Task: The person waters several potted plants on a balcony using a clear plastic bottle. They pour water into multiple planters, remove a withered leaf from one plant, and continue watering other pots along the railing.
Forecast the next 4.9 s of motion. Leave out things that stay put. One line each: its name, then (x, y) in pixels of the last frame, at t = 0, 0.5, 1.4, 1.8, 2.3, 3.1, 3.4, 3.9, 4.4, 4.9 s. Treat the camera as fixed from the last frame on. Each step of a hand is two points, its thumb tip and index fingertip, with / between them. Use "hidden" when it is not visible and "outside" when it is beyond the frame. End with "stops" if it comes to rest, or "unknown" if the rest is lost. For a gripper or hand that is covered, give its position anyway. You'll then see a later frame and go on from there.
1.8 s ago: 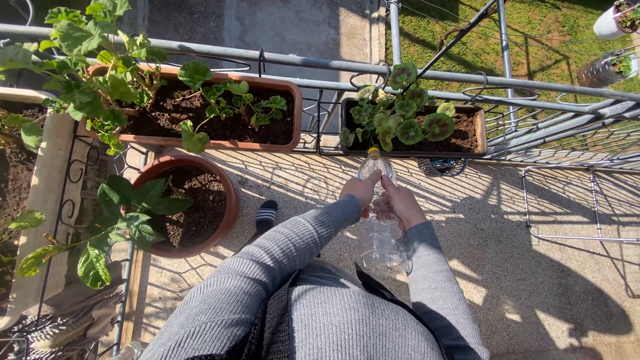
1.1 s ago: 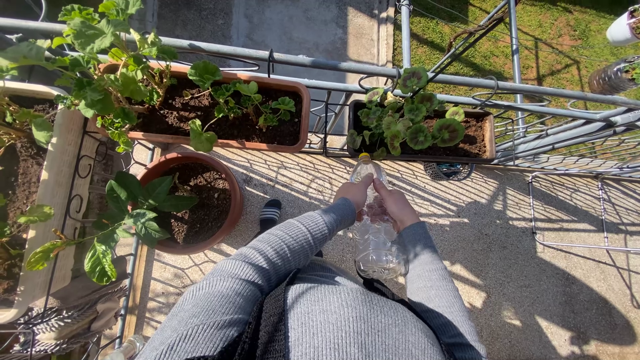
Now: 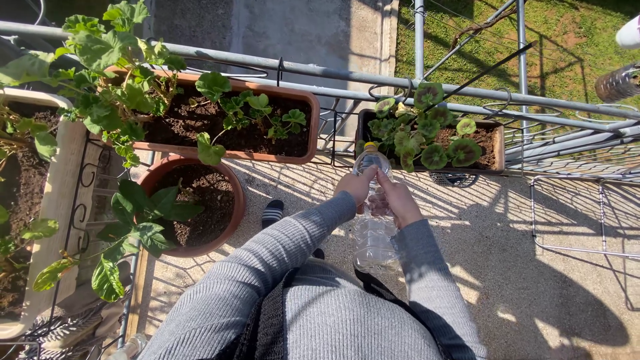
clear plastic bottle with yellow cap: (374, 209) (352, 190) (318, 121) (313, 121) (314, 106) (336, 85) (338, 81) (338, 92) (344, 80) (340, 91)
withered yellow leaves: (402, 109) (402, 109) (402, 109) (402, 109) (402, 109) (402, 109) (402, 109) (402, 109) (413, 113) (415, 113)
left hand: (386, 166)/(368, 187) (367, 151)/(347, 168) (367, 104)/(349, 110) (364, 101)/(345, 104) (368, 88)/(335, 96) (372, 85)/(344, 78) (367, 86)/(342, 73) (363, 85)/(350, 98) (370, 83)/(345, 75) (371, 86)/(342, 92)
right hand: (381, 169)/(377, 188) (366, 151)/(358, 173) (362, 103)/(337, 112) (445, 151)/(434, 150) (476, 72)/(474, 73) (421, 88)/(420, 98) (416, 102)/(430, 107) (417, 119)/(431, 112) (420, 124)/(429, 127) (418, 127)/(425, 130)

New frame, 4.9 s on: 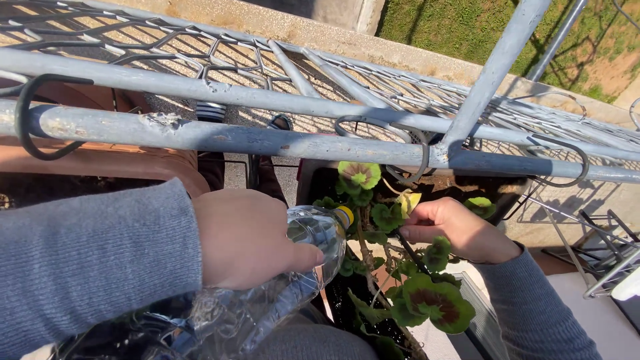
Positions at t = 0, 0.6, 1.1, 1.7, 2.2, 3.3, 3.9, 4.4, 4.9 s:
clear plastic bottle with yellow cap: (232, 295) (215, 308) (216, 319) (225, 313) (227, 320) (224, 324) (212, 309) (211, 285) (230, 274)
withered yellow leaves: (408, 203) (461, 198) (472, 209) (461, 221) (449, 210) (433, 208) stops
left hand: (321, 253)/(245, 261) (321, 255)/(239, 271) (325, 260)/(240, 277) (320, 271)/(265, 268) (334, 263)/(248, 276) (336, 269)/(256, 274) (326, 242)/(259, 269) (320, 252)/(259, 207) (291, 264)/(258, 217)
right hand: (402, 234)/(410, 241) (438, 219)/(433, 220) (436, 203)/(425, 197) (416, 212)/(414, 210) (431, 196)/(421, 200) (421, 195)/(415, 195) (425, 192)/(417, 199) (431, 194)/(425, 205) (435, 201)/(424, 195)

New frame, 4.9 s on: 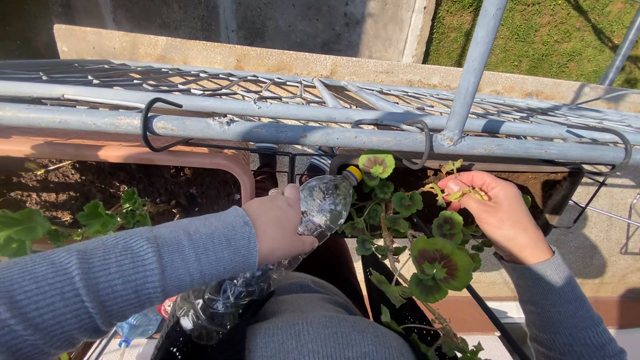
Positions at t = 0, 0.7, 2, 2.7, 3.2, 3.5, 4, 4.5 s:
clear plastic bottle with yellow cap: (268, 248) (287, 229) (300, 205) stops
withered yellow leaves: (452, 193) (461, 197) (455, 189) (467, 185) (452, 196) (454, 193) (464, 180) (459, 178)
left hand: (318, 243)/(291, 204) (318, 234)/(309, 180) (432, 192)/(425, 190) (437, 191)/(431, 191) (437, 191)/(432, 191) (439, 197)/(430, 192) (447, 197)/(431, 194) (443, 196)/(429, 188)

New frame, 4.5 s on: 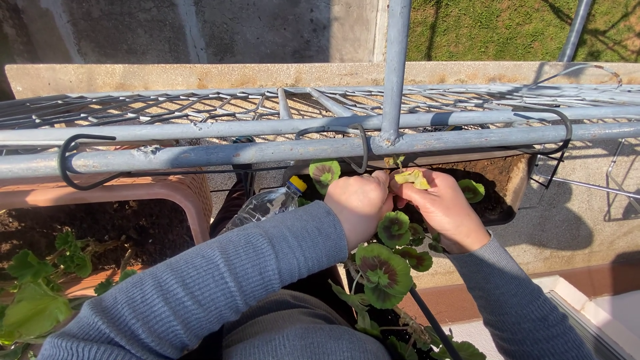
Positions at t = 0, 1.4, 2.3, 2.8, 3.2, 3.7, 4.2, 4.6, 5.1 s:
clear plastic bottle with yellow cap: (248, 228) (241, 257) (241, 273) outside outside outside outside outside outside
withered yellow leaves: (412, 178) (554, 245) outside (407, 359) outside hidden hidden hidden hidden
left hand: (394, 199)/(380, 193) (281, 282)/(231, 228) (266, 303)/(233, 244) outside outside (240, 331)/(245, 291) outside/(215, 352) (215, 357)/(194, 331) (219, 346)/(178, 350)
right hand: (402, 189)/(399, 184) (500, 245)/(496, 232) (471, 357)/(463, 354) outside outside outside outside outside outside/(199, 344)

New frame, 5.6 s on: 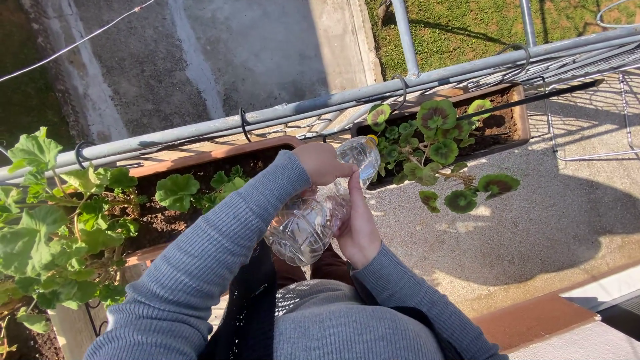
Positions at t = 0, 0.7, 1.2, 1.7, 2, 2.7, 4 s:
clear plastic bottle with yellow cap: (320, 203) (322, 203) (324, 202) (316, 217) (330, 233) (339, 240) (398, 280)
left hand: (355, 176)/(328, 176) (358, 176)/(327, 182) (361, 177)/(330, 181) (345, 187)/(315, 203) (355, 197)/(329, 217) (361, 203)/(334, 223) (405, 249)/(378, 260)
right hand: (362, 160)/(325, 188) (361, 165)/(333, 183) (363, 164)/(336, 178) (348, 177)/(322, 191) (358, 194)/(336, 211) (363, 201)/(342, 218) (411, 259)/(405, 275)

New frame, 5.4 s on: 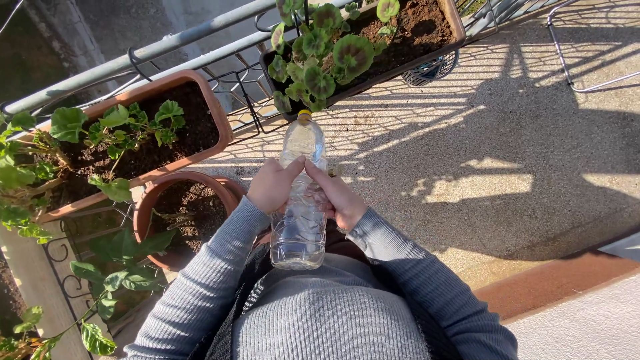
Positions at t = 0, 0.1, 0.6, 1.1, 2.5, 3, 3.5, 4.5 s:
clear plastic bottle with yellow cap: (301, 192) (297, 193) (314, 185) (334, 182) (362, 193) (321, 204) (305, 213) (410, 182)
withered yellow leaves: (333, 171) (329, 174) (344, 166) (364, 165) (388, 170) (347, 181) (331, 191) (441, 159)
left hand: (305, 153)/(288, 174) (299, 162)/(283, 180) (315, 153)/(300, 173) (333, 157)/(318, 174) (362, 161)/(345, 181) (314, 176)/(303, 191) (298, 184)/(291, 199) (417, 149)/(392, 166)
right hand: (303, 160)/(306, 185) (301, 164)/(305, 189) (317, 158)/(320, 181) (340, 158)/(342, 180) (365, 165)/(367, 187) (316, 174)/(325, 199) (301, 189)/(313, 205) (413, 154)/(413, 172)

